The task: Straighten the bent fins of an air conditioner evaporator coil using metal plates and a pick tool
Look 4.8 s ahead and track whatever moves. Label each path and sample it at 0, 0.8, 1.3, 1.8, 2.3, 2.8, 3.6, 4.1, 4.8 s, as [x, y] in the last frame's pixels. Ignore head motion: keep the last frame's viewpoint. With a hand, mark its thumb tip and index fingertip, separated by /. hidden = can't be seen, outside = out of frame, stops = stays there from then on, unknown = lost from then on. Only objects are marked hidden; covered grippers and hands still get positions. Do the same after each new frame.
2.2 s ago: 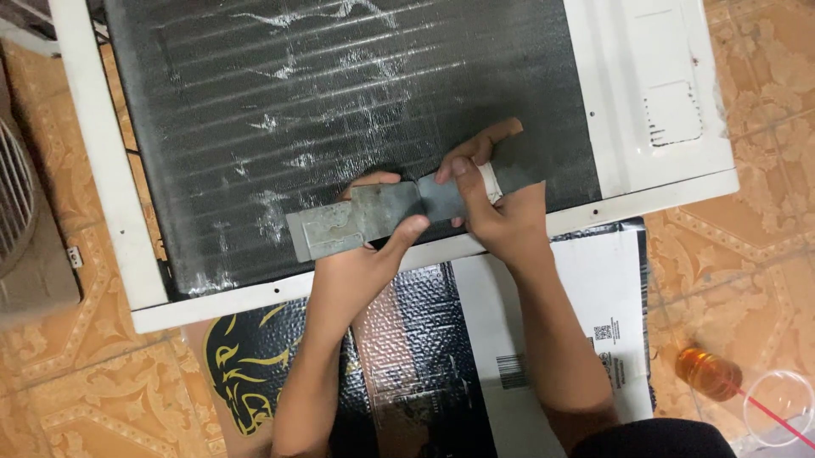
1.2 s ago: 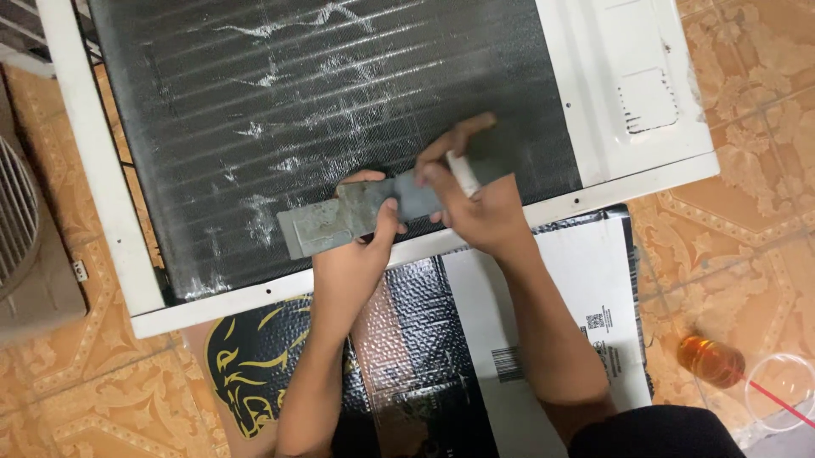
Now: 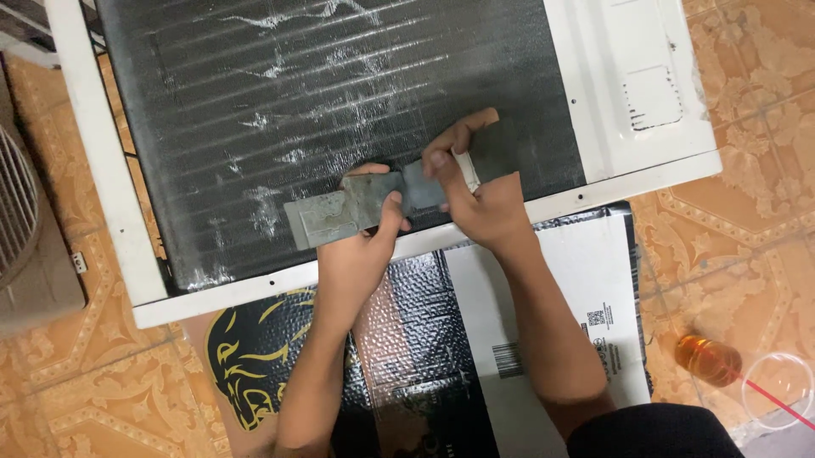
gray metal plate with worn patch: [344, 211] [345, 212] [358, 211] [362, 210] [319, 222] [206, 224] [214, 223] [213, 225] [240, 214]
gray metal plate with white band: [463, 172] [466, 170] [473, 174] [480, 177] [468, 174] [495, 158] [462, 177] [478, 173] [488, 132]
left hand: [395, 196]/[396, 176] [395, 194]/[399, 176] [393, 200]/[386, 168] [399, 218]/[395, 191] [358, 218]/[348, 188] [254, 203]/[246, 179] [265, 201]/[265, 177] [253, 198]/[259, 176] [280, 191]/[282, 164]
right hand: [433, 142]/[443, 164] [429, 158]/[439, 163] [441, 159]/[456, 154] [460, 157]/[474, 169] [446, 160]/[464, 145] [453, 145]/[456, 159] [417, 170]/[423, 178] [430, 168]/[438, 174] [451, 125]/[450, 118]

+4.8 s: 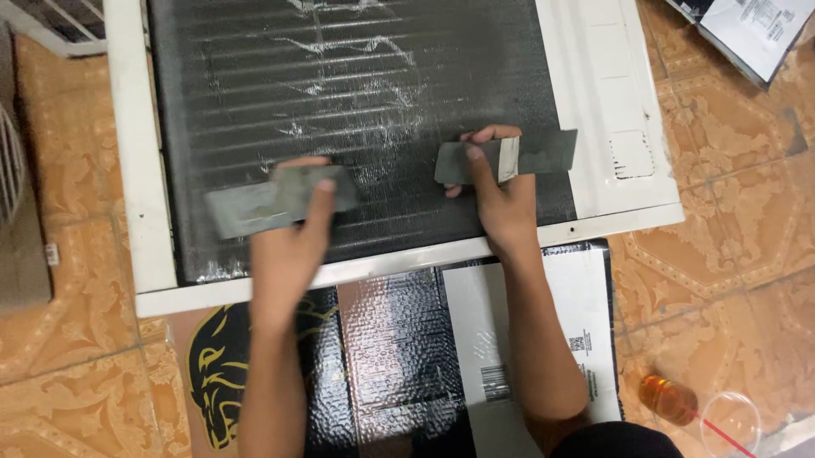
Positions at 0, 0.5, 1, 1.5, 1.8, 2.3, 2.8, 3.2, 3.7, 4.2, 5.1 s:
gray metal plate with worn patch: [280, 201] [375, 151] stops
gray metal plate with white band: [507, 156] [493, 137] [489, 135] [487, 133] [479, 131] [480, 126] [485, 130] [479, 128] [492, 129] [481, 131] [488, 130]
left hand: [321, 184]/[324, 162] [404, 149]/[409, 130] [405, 147]/[410, 127] [407, 152]/[414, 133] stops
right hand: [476, 147]/[475, 141] [465, 132]/[457, 132] [458, 134]/[455, 128] [459, 132]/[454, 128] [458, 131]/[452, 126] [458, 123]/[451, 122] [467, 122]/[457, 124] [460, 122]/[452, 125] [471, 119]/[463, 120] [459, 122]/[458, 118] [464, 120]/[456, 119]

